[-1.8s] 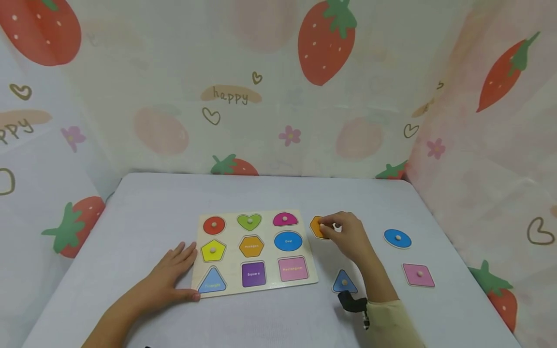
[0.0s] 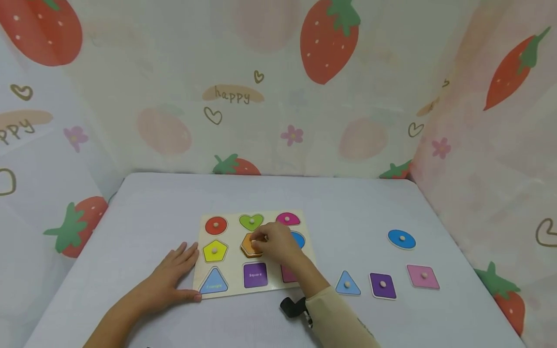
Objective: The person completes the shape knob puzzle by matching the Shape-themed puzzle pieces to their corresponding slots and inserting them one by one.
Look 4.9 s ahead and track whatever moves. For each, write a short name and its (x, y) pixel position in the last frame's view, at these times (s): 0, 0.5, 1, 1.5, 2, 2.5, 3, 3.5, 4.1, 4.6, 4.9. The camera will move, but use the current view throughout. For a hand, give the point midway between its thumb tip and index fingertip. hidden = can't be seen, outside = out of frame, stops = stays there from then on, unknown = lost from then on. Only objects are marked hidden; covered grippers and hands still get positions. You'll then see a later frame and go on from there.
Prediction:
right hand: (250, 237) (249, 240) (249, 239) (249, 241) (255, 230) (281, 216) (336, 215) (382, 206) (389, 223) (388, 233) (388, 234)

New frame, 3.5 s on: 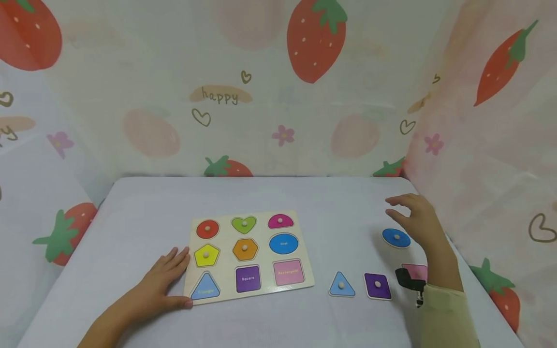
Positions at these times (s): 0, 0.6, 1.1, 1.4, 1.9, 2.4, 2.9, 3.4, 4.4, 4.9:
blue oval puzzle piece: (396, 238) (396, 238) (395, 237) (395, 237) (384, 227) (359, 217) (320, 223) (296, 230) (282, 242) (282, 243)
right hand: (375, 205) (383, 222) (382, 231) (383, 233) (373, 221) (351, 214) (314, 218) (292, 226) (278, 236) (277, 237)

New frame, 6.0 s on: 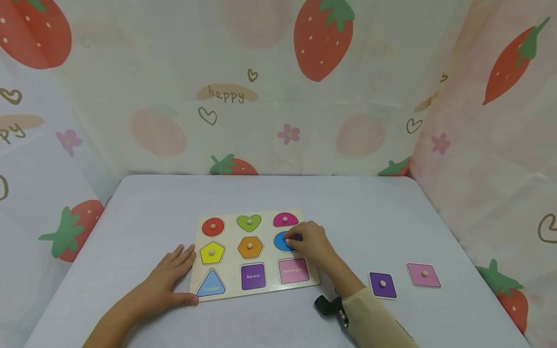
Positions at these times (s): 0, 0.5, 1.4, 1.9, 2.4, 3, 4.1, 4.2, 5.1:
light blue triangle puzzle piece: (343, 286) (343, 286) (343, 286) (343, 286) (348, 286) (345, 283) (280, 262) (274, 261) (223, 264)
right hand: (282, 235) (283, 235) (326, 252) (334, 273) (336, 277) (334, 275) (276, 256) (270, 256) (223, 258)

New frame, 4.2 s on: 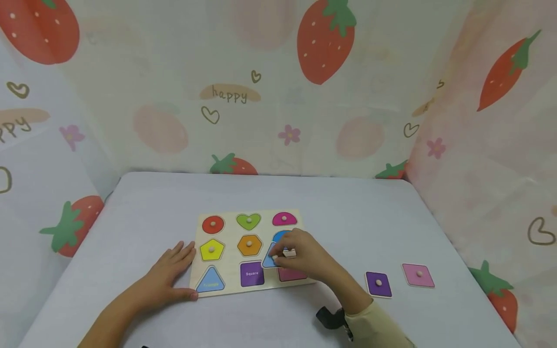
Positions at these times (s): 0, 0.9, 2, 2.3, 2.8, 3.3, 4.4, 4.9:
light blue triangle puzzle piece: (274, 257) (224, 259) (209, 280) stops
right hand: (269, 253) (223, 255) (210, 271) (209, 272) (207, 273) (207, 273) (278, 253) (310, 249)

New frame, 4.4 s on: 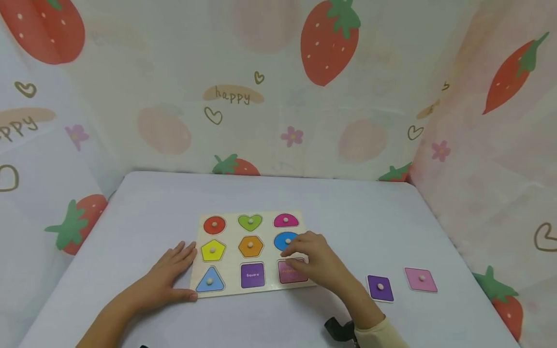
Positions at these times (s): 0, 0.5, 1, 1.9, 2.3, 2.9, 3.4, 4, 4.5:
purple square puzzle piece: (379, 288) (379, 288) (379, 288) (384, 288) (383, 287) (377, 283) (359, 270) (341, 244) (311, 231)
right hand: (280, 254) (311, 251) (345, 257) (369, 276) (370, 278) (361, 276) (347, 263) (332, 238) (303, 227)

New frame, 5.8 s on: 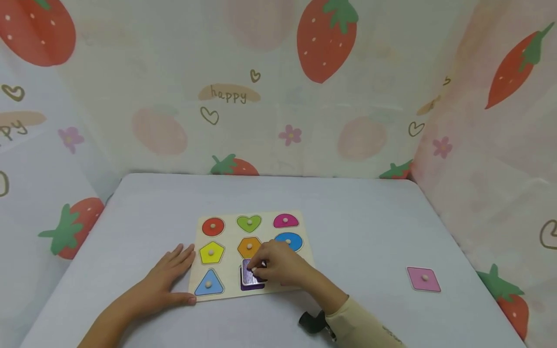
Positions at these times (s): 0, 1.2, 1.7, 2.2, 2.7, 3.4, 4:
right hand: (249, 264) (247, 269) (246, 269) (249, 272) (291, 256) (359, 239) (389, 246)

